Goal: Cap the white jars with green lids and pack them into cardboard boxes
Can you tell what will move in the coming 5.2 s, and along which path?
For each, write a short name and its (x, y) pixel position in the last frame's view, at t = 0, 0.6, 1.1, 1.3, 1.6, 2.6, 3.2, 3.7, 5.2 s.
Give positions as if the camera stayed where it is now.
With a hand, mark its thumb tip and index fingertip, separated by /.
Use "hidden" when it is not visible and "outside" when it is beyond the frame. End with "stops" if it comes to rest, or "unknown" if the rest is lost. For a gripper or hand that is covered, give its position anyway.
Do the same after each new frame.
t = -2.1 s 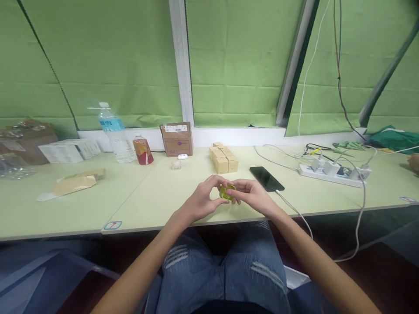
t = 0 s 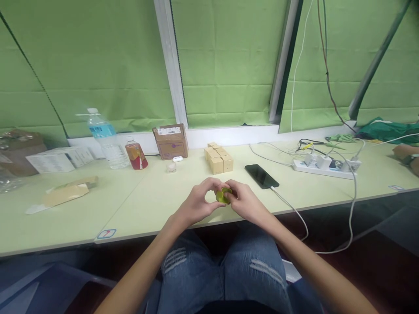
green lid: (223, 195) (223, 194) (229, 187) (227, 186) (227, 188) (222, 186) (233, 178) (228, 183) (227, 185)
small white jar: (171, 167) (171, 167) (171, 167) (171, 167) (171, 167) (171, 167) (174, 168) (177, 169) (179, 177)
left hand: (226, 204)/(222, 192) (227, 200)/(223, 190) (228, 202)/(221, 176) (231, 197)/(229, 196) (227, 194)/(228, 200) (225, 190)/(223, 197) (183, 164)/(176, 162) (176, 165)/(178, 165) (193, 171)/(186, 180)
right hand: (227, 195)/(222, 196) (229, 196)/(222, 191) (230, 182)/(221, 181) (233, 182)/(224, 178) (233, 184)/(225, 186) (221, 185)/(218, 183) (226, 186)/(231, 176) (224, 191)/(226, 180) (222, 193)/(224, 182)

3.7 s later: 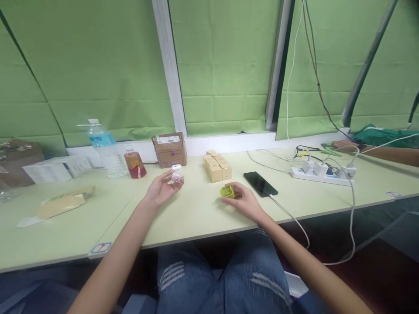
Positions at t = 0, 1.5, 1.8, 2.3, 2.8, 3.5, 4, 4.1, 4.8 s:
small white jar: (175, 178) (178, 185) (180, 187) (202, 185) (223, 193) stops
clear plastic cup: (175, 181) hidden (186, 199) stops
left hand: (174, 173)/(177, 174) (192, 180)/(184, 189) (192, 181)/(185, 190) (207, 184)/(207, 183) (226, 199)/(225, 191) (229, 199)/(232, 189) (230, 197)/(229, 185) (230, 197)/(229, 186) (228, 199)/(226, 191)

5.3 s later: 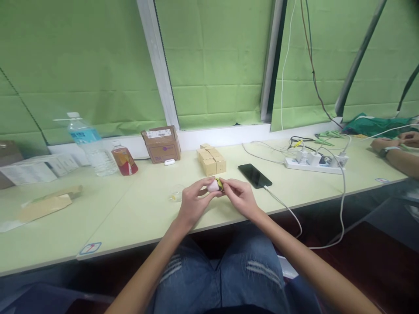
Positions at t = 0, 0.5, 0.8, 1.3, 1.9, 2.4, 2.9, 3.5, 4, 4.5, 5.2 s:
green lid: (219, 184) (211, 194) (217, 193) (217, 193) (215, 191) hidden hidden (207, 189) (211, 187) (211, 185) (196, 181)
left hand: (219, 192)/(215, 183) (220, 198)/(220, 190) (218, 192)/(214, 188) (215, 191)/(217, 188) (213, 191)/(217, 193) (214, 191)/(217, 191) (216, 193)/(219, 190) (217, 191)/(213, 184) (218, 198)/(211, 180) (217, 197)/(212, 184) (204, 188)/(198, 176)
right hand: (224, 184)/(218, 180) (215, 196)/(210, 182) (218, 188)/(214, 185) (216, 192)/(214, 181) (217, 193)/(212, 187) (217, 193)/(217, 199) (218, 194)/(219, 201) (214, 194)/(207, 188) (215, 196)/(208, 184) (215, 192)/(209, 182) (210, 196)/(209, 178)

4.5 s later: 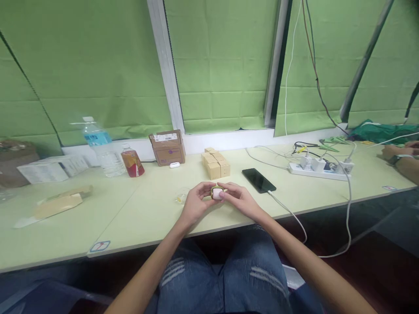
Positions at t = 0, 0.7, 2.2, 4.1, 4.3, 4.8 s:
green lid: (217, 188) (202, 184) (211, 197) (222, 191) (223, 190) hidden
small tan cardboard box: (58, 205) (58, 205) (58, 205) (105, 194) (147, 190) (215, 197)
left hand: (222, 201)/(217, 187) (210, 191)/(204, 180) (215, 205)/(215, 195) (113, 191)/(95, 191) (148, 194)/(139, 185) (211, 201)/(215, 183)
right hand: (220, 195)/(215, 185) (216, 199)/(214, 181) (211, 210)/(212, 182) (223, 197)/(220, 185) (222, 195)/(221, 182) (223, 226)/(217, 173)

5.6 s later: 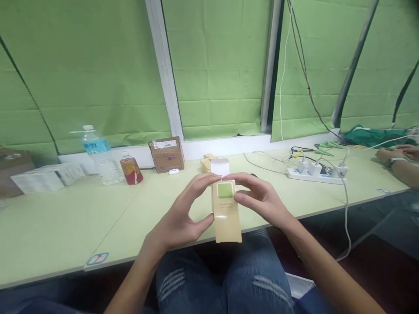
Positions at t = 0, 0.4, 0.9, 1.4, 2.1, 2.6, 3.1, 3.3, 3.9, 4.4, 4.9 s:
green lid: hidden hidden hidden hidden hidden hidden (223, 198) (223, 197) (223, 188) (219, 190) (218, 191)
small tan cardboard box: (227, 212) (235, 205) (230, 208) (232, 214) (235, 217) (236, 215) (202, 202) (208, 203) (216, 212) stops
left hand: (215, 213)/(223, 179) (221, 212)/(226, 180) (212, 186)/(219, 185) (222, 194)/(222, 188) (223, 199)/(232, 184) (229, 215)/(235, 185) (199, 195)/(198, 196) (206, 195)/(204, 197) (216, 196)/(214, 207) (211, 194)/(216, 199) unknown
right hand: (235, 198)/(226, 181) (230, 190)/(226, 181) (225, 205)/(226, 184) (223, 207)/(220, 183) (224, 197)/(220, 179) (227, 185)/(221, 189) (220, 203)/(220, 189) (221, 200)/(220, 191) (220, 196)/(220, 183) (220, 199)/(217, 188) (218, 199)/(217, 187)

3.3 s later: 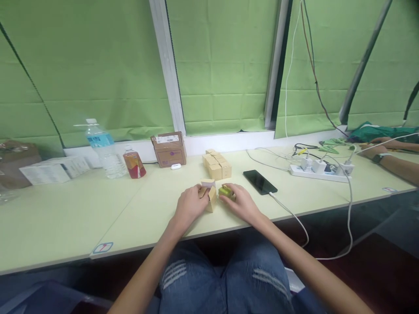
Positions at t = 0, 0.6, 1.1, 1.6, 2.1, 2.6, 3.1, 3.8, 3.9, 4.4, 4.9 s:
green lid: (225, 192) (225, 183) (221, 185) (220, 186) (222, 191) hidden hidden hidden hidden hidden hidden
small tan cardboard box: (209, 197) (218, 207) (219, 205) (220, 205) (220, 206) (220, 204) (219, 206) (219, 205) (219, 206) (213, 198) (222, 178)
left hand: (207, 190)/(205, 192) (217, 191)/(215, 202) (213, 189)/(218, 194) unknown
right hand: (222, 195)/(222, 186) (222, 191)/(222, 178) (221, 194)/(218, 183) (220, 194)/(218, 182) (221, 195)/(220, 190) (226, 190)/(225, 177) (223, 196)/(215, 193) (224, 199)/(214, 197) (224, 200)/(215, 199) (223, 199)/(216, 189) (233, 186)/(230, 182)

